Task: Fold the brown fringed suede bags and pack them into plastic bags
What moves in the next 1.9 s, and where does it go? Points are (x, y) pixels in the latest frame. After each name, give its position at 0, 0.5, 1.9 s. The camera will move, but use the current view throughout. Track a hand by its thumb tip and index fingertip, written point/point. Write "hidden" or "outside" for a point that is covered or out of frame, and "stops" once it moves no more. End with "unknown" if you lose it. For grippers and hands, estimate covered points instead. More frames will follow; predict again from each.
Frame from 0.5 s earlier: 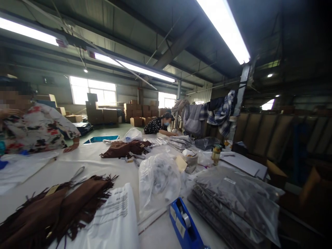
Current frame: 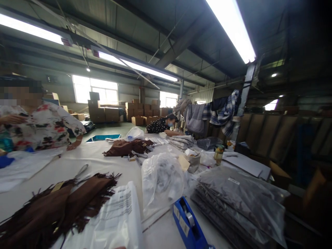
clear plastic bag with barcode: (112, 221) (115, 223) (134, 232)

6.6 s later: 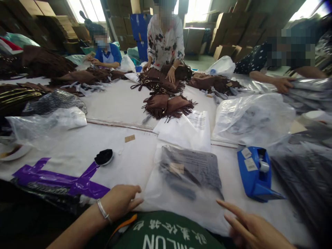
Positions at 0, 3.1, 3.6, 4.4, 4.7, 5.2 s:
folded brown suede bag with tag: (190, 172) hidden (190, 171) (192, 173) (190, 173) (181, 156)
clear plastic bag with barcode: (184, 180) (191, 176) (187, 177) (187, 181) (185, 180) (183, 165)
left hand: (143, 201)/(143, 196) (168, 175)/(172, 176) (157, 185)/(156, 174) (156, 192)/(155, 199) (161, 184)/(163, 186) (224, 194)/(213, 188)

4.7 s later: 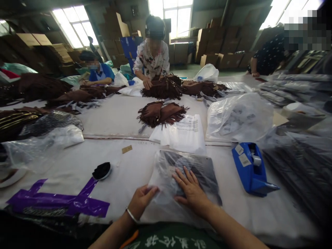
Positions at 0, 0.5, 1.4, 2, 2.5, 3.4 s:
folded brown suede bag with tag: (188, 176) (176, 160) (177, 166) (181, 176) (180, 172) (177, 167)
clear plastic bag with barcode: (183, 184) (179, 169) (179, 172) (182, 180) (182, 179) (169, 171)
left hand: (159, 190)/(162, 193) (220, 191)/(210, 187) (153, 184)/(155, 184) (152, 180)/(153, 180) (152, 186)/(153, 184) unknown
right hand: (177, 199)/(172, 176) (173, 211)/(164, 206) (215, 193)/(209, 191) (214, 189)/(211, 191) (217, 196)/(213, 200) (218, 177)/(208, 170)

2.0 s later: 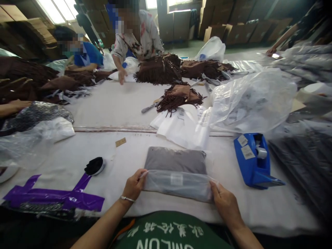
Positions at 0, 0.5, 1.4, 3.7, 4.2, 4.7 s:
folded brown suede bag with tag: (177, 169) (175, 167) (173, 160) hidden hidden (170, 157)
clear plastic bag with barcode: (177, 174) (177, 174) (164, 166) hidden hidden (167, 171)
left hand: (145, 176)/(147, 175) (145, 183)/(147, 180) unknown
right hand: (211, 184)/(207, 184) (214, 192)/(209, 194) (216, 173)/(206, 165) unknown

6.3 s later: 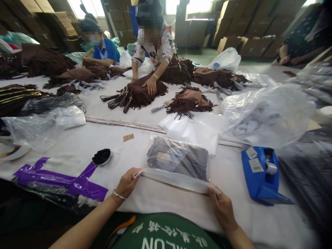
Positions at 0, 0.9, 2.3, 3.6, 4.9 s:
folded brown suede bag with tag: (178, 158) (175, 167) (176, 168) (170, 167) (167, 166)
clear plastic bag with barcode: (177, 164) (175, 171) (176, 172) (170, 172) (167, 170)
piece of clear tape: hidden hidden hidden (191, 169) (176, 178)
left hand: (140, 174)/(143, 172) (172, 171)/(170, 170) (170, 171)/(169, 171) (169, 170)/(168, 172) (173, 179)/(175, 171)
right hand: (209, 191)/(205, 185) (275, 200)/(270, 197) unknown

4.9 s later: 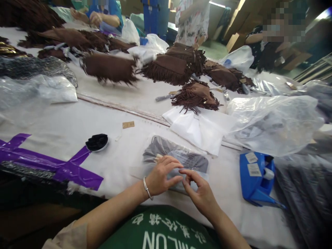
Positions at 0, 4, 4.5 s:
brown fringed suede bag: (109, 68) (129, 95) (134, 97)
left hand: (181, 176)/(183, 169) (127, 105)/(130, 104) (128, 96)/(125, 95)

